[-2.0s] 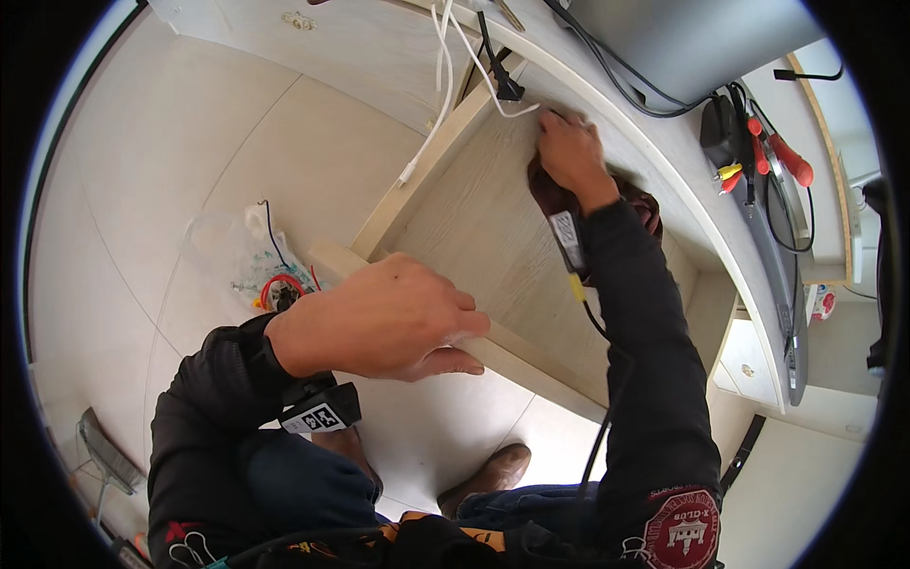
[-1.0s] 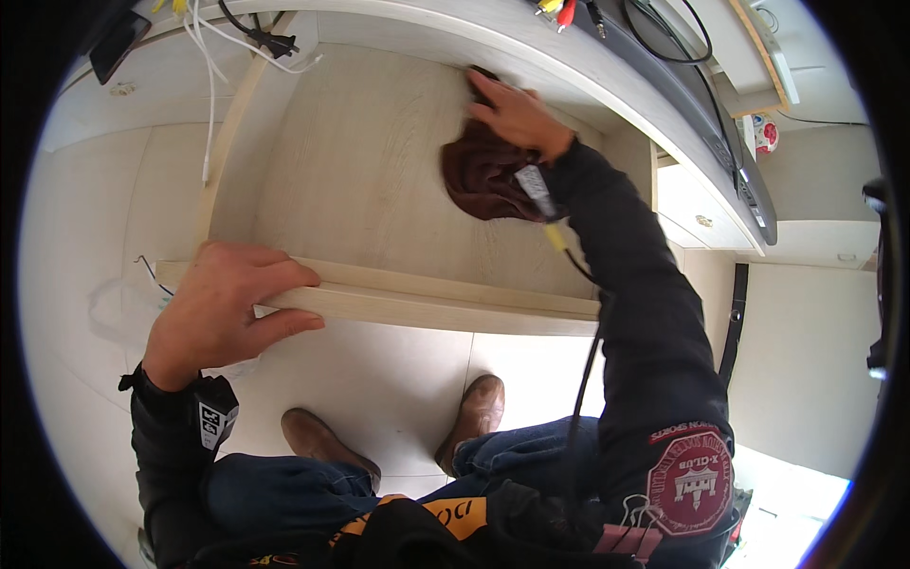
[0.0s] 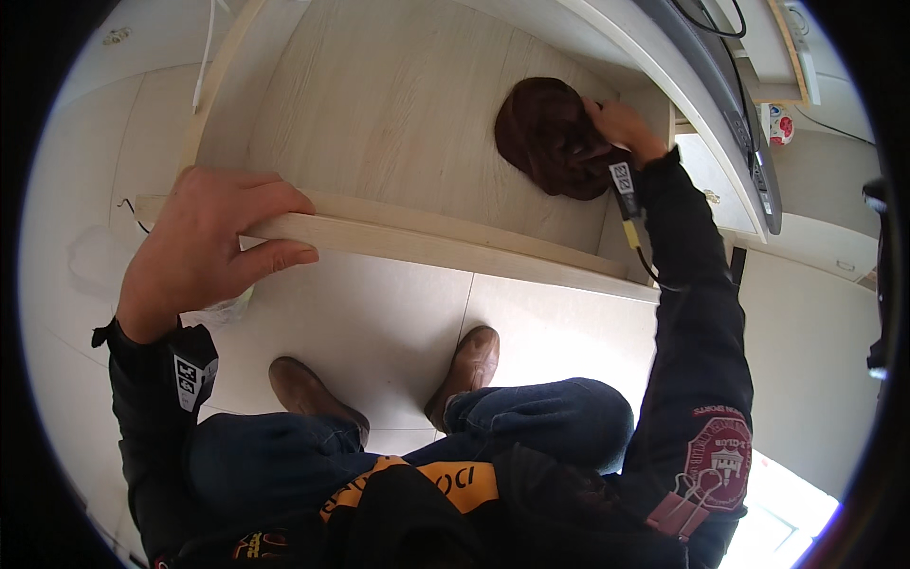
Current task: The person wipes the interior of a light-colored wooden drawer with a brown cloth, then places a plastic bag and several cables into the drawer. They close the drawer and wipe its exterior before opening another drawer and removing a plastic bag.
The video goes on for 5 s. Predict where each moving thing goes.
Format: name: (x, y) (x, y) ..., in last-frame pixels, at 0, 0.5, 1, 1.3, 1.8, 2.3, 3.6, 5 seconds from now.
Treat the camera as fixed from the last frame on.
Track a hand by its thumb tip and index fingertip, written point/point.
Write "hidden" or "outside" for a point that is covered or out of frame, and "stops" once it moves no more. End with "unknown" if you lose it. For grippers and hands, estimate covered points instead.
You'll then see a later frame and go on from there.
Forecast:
brown cloth: (555, 138) (571, 164) (555, 195) (529, 172) (531, 205) (282, 232) (439, 174) (534, 195)
left hand: (302, 257)/(291, 220) (282, 265)/(287, 210) (248, 296)/(259, 221) (266, 281)/(276, 212) (284, 267)/(301, 218) (207, 161)/(216, 186) unknown
right hand: (583, 111)/(590, 110) (661, 159)/(661, 146) (634, 275)/(629, 272) (512, 251)/(552, 249) (592, 267)/(616, 255) (277, 206)/(283, 206) (253, 239)/(216, 199) (629, 288)/(630, 286)

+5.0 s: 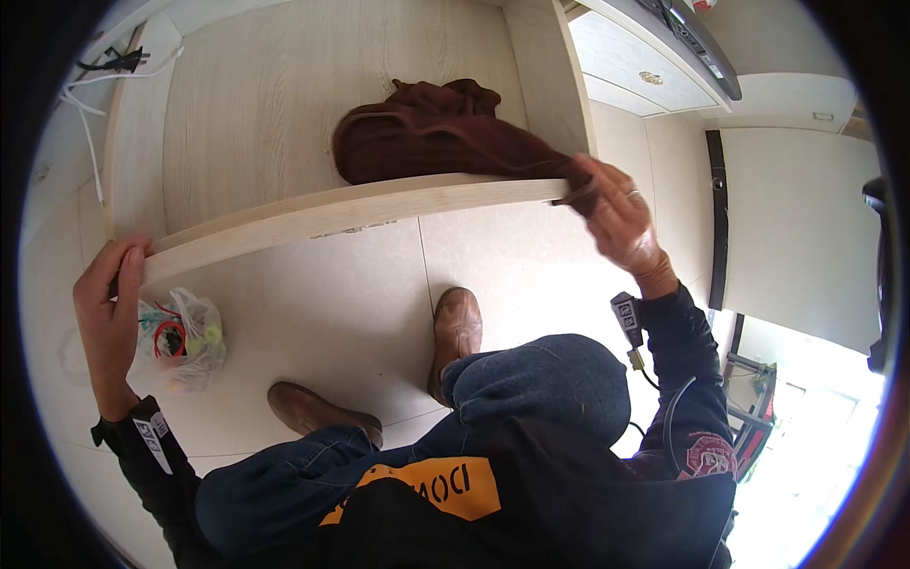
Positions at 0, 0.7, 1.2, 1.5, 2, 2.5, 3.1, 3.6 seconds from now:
brown cloth: (448, 139) (430, 110) (433, 138) (271, 160) (449, 105) (345, 152) (213, 128) (253, 63)
left hand: (131, 254)/(139, 247) (144, 236)/(143, 253) (145, 240)/(137, 269) (146, 236)/(133, 272) (154, 233)/(141, 264) (163, 234)/(151, 259) (165, 233)/(147, 265) (161, 242)/(147, 273)
right hand: (584, 198)/(583, 194) (569, 31)/outside (458, 156)/(430, 114) (272, 140)/(261, 103) (514, 110)/(481, 71) (306, 178)/(287, 160) (258, 149)/(193, 124) (254, 66)/(235, 39)

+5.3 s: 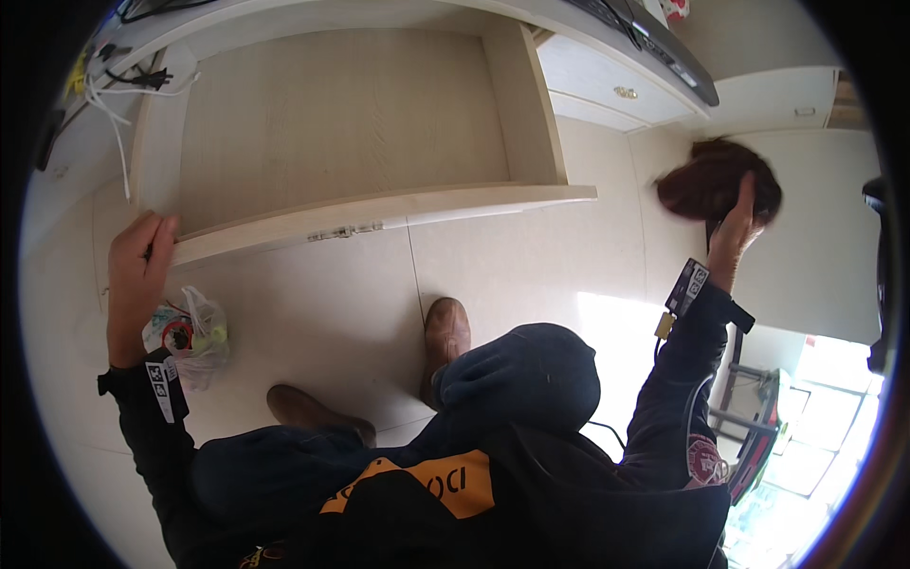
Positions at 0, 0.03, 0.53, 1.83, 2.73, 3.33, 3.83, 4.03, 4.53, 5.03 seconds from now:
brown cloth: (718, 182) (727, 179) (704, 175) (328, 116) (265, 131) (273, 132) (332, 121) (304, 116) (328, 118) (280, 127)
left hand: (168, 222)/(153, 246) (166, 221)/(151, 247) (163, 222)/(151, 247) (186, 230)/(173, 248) (199, 238)/(184, 251) stops
right hand: (734, 175)/(740, 171) (743, 179)/(747, 173) (725, 185)/(738, 174) (434, 110)/(437, 86) (220, 71)/(199, 53) (227, 81)/(219, 57) (394, 59)/(393, 41) (315, 37)/(312, 14) (348, 58)/(341, 43) (217, 85)/(206, 72)

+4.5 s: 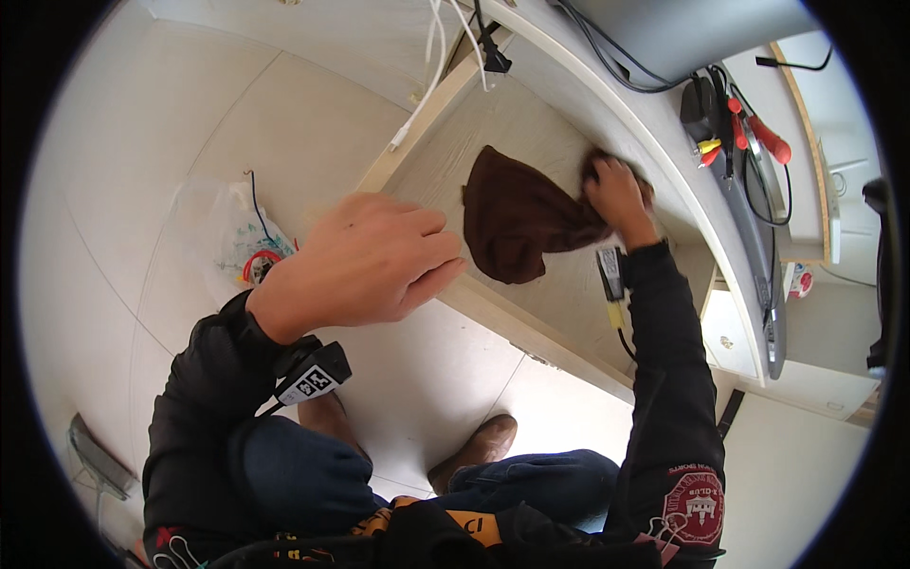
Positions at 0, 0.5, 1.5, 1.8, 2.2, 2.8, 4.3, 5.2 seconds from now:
brown cloth: (537, 211) (511, 191) (492, 199) (541, 218) (477, 181) (536, 191) (594, 281) (606, 272)
left hand: (448, 264)/(420, 264) (449, 267)/(426, 267) (431, 263)/(410, 262) (418, 271)/(400, 268) (408, 272)/(395, 268) (411, 265)/(395, 264) (409, 229)/(390, 239) (409, 223)/(385, 231)
right hand: (592, 181)/(593, 161) (493, 101)/(491, 77) (493, 265)/(451, 265) (576, 267)/(537, 264) (431, 243)/(387, 224) (470, 209)/(441, 182) (617, 350)/(597, 347) (649, 307)/(649, 305)

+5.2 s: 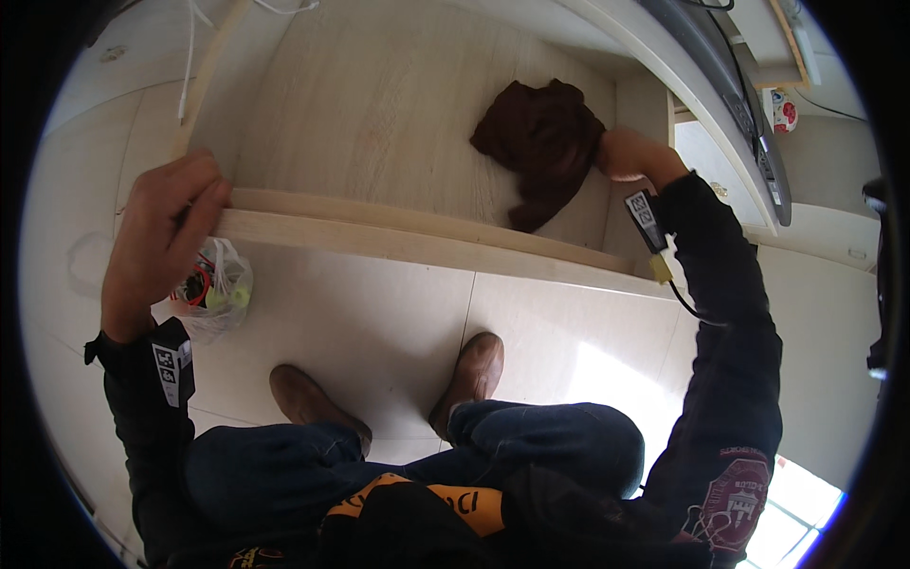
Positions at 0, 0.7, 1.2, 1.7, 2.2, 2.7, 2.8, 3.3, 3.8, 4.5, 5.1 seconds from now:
brown cloth: (543, 142) (543, 137) (546, 140) (520, 125) (510, 139) (468, 155) (470, 147) (461, 92) (394, 67) (411, 107) (477, 130)
left hand: (215, 187)/(199, 206) (218, 191)/(203, 209) (220, 199)/(197, 217) (221, 202)/(196, 215) (224, 199)/(197, 216) (228, 200)/(204, 216) (228, 201)/(205, 216) (240, 203)/(218, 214) (242, 206)/(216, 219) (233, 205)/(215, 215) (230, 196)/(211, 210)
right hand: (609, 167)/(610, 165) (595, 117)/(601, 102) (608, 129)/(608, 123) (554, 97)/(535, 53) (572, 78)/(574, 46) (480, 134)/(445, 108) (492, 125)/(464, 83) (473, 82)/(456, 25) (349, 57)/(329, 21) (431, 129)/(378, 141) (416, 191)/(377, 114)

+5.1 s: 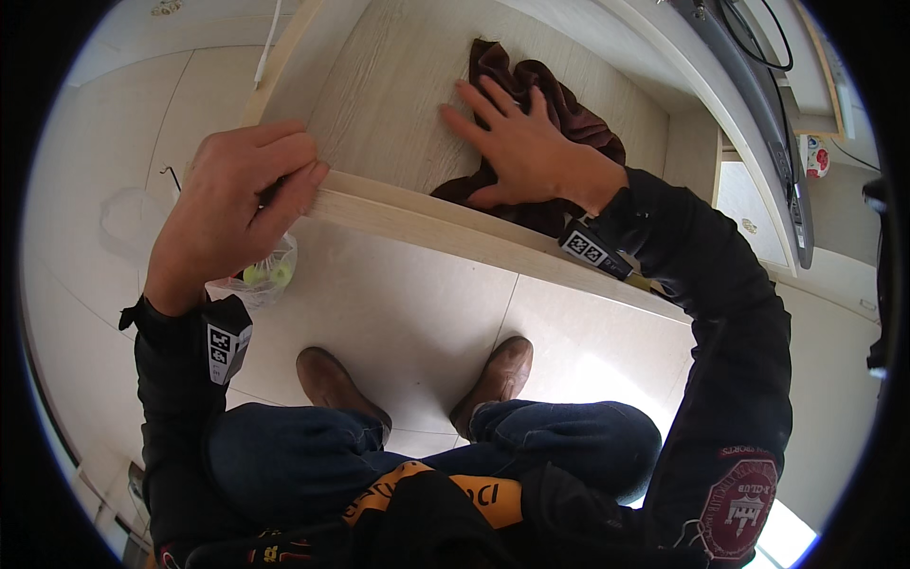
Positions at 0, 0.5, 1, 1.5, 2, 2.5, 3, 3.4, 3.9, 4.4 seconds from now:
brown cloth: (537, 139) (629, 165) (640, 197) (774, 328) (808, 311) (554, 124) (533, 151) (529, 151) (584, 139) (615, 182)
left hand: (311, 169)/(288, 180) (306, 171)/(279, 184) (311, 164)/(290, 176) (309, 157)/(282, 166) (303, 153)/(274, 163) (296, 156)/(270, 168) (381, 155)/(385, 143) (532, 185)/(516, 98) (569, 144)/(600, 117) (603, 215)/(649, 218)
right hand: (478, 191)/(450, 110) (603, 207)/(604, 117) (647, 223)/(626, 172) (783, 312)/(793, 282) (851, 330)/(865, 321) (681, 146)/(690, 106) (731, 268)/(741, 261) (714, 275)/(729, 260) (711, 278)/(728, 262) (730, 291)/(740, 282)

